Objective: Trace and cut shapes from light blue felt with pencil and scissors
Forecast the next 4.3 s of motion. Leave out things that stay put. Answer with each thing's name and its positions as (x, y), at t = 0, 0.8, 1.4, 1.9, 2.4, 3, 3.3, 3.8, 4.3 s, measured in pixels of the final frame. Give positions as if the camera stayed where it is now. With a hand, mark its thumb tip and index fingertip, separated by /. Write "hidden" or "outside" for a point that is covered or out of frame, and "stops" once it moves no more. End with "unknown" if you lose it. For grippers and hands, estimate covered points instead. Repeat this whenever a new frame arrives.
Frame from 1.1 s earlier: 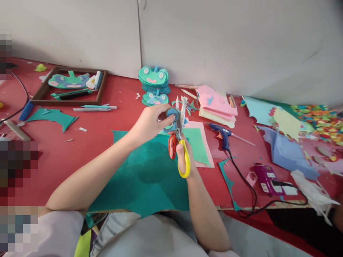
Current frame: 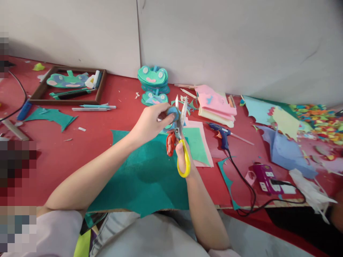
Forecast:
right hand: (178, 142)/(168, 135) (177, 142)/(168, 135) (177, 142)/(168, 136) (178, 140)/(170, 135) (177, 139)/(170, 134) (171, 138)/(166, 136) (176, 135)/(171, 139) (179, 136)/(170, 133) (176, 137)/(171, 132)

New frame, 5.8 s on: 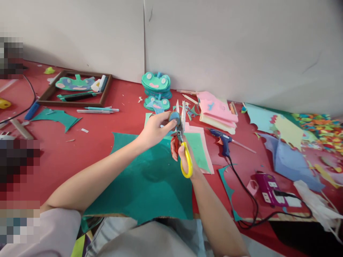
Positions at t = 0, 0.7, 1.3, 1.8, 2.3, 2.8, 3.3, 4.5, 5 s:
light blue felt sheet with holes: (171, 132) (170, 132) (170, 132) (170, 132) (167, 118) (163, 112) (163, 111) (163, 111) (165, 109)

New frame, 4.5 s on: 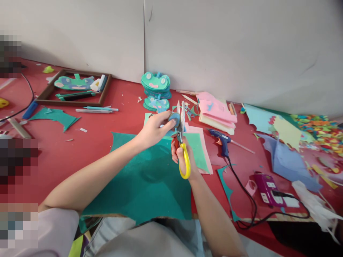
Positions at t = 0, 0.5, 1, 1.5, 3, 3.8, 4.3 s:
scissors with red and yellow handles: (180, 138) (180, 138) (180, 138) (180, 138) (188, 133) (186, 133) (176, 136)
light blue felt sheet with holes: (162, 111) (164, 109) (168, 109) (169, 109) (185, 121) (188, 121) (183, 116)
small blue felt circle: (175, 120) (175, 120) (175, 121) (175, 122) (170, 115) (171, 127) (173, 131)
left hand: (175, 121)/(170, 126) (175, 120)/(169, 126) (175, 122)/(170, 128) (175, 123)/(172, 129) (172, 114)/(169, 122) (174, 126)/(176, 129) (175, 134)/(176, 138)
right hand: (175, 146)/(172, 138) (176, 145)/(172, 139) (180, 148)/(171, 139) (179, 147)/(173, 142) (187, 136)/(179, 138) (189, 131)/(178, 138) (168, 147)/(166, 142)

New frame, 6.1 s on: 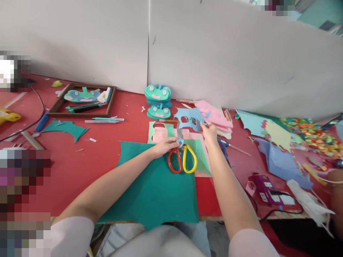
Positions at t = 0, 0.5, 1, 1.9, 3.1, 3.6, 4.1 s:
small blue felt circle: (180, 142) (182, 144) (182, 145) (182, 139) (172, 128) (139, 117) (139, 115)
left hand: (183, 143)/(184, 145) (186, 146)/(184, 149) (185, 147)/(185, 149) (184, 141)/(181, 143) (169, 129)/(168, 128) (136, 118)/(136, 118) (136, 115)/(133, 114)

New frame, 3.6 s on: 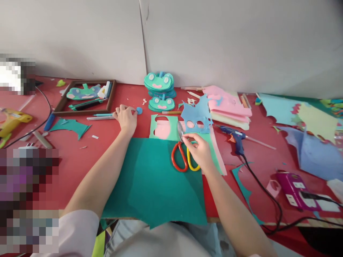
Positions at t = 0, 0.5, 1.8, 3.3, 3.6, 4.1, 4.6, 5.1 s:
light blue felt sheet with holes: (196, 115) (196, 115) (196, 115) (196, 115) (196, 115) (192, 107) (178, 130) (177, 132)
dark blue glue gun: (236, 137) (236, 137) (236, 137) (245, 137) stops
left hand: (136, 112)/(136, 112) (135, 108)/(133, 107) (166, 131)/(170, 123) (166, 131)/(170, 124) (165, 130)/(170, 123) (165, 131)/(170, 123) (163, 132)/(169, 124) (162, 125)/(173, 119)
right hand: (185, 138)/(182, 137) (183, 139)/(182, 139) (217, 150)/(213, 141) (242, 145)/(247, 145) (220, 124)/(220, 126) (202, 112)/(204, 113) (192, 129)/(194, 131) (189, 133)/(192, 133)

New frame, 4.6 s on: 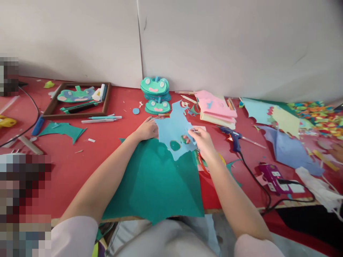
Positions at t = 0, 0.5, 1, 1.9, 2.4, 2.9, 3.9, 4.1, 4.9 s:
light blue felt sheet with holes: (175, 131) (175, 133) (181, 128) (179, 125) (166, 130) (168, 131) (166, 131) (166, 130) (176, 121)
left hand: (160, 134)/(166, 125) (160, 127)/(171, 121) (167, 128)/(173, 126) (167, 133)/(171, 128) (167, 133)/(169, 134) (169, 131)/(172, 133) unknown
right hand: (189, 129)/(191, 131) (186, 133)/(188, 134) (191, 131)/(193, 133) (192, 134)/(188, 135) (169, 153)/(168, 134) (182, 141)/(177, 131) (181, 140)/(182, 133) (178, 145)/(178, 129) (183, 138)/(181, 128)

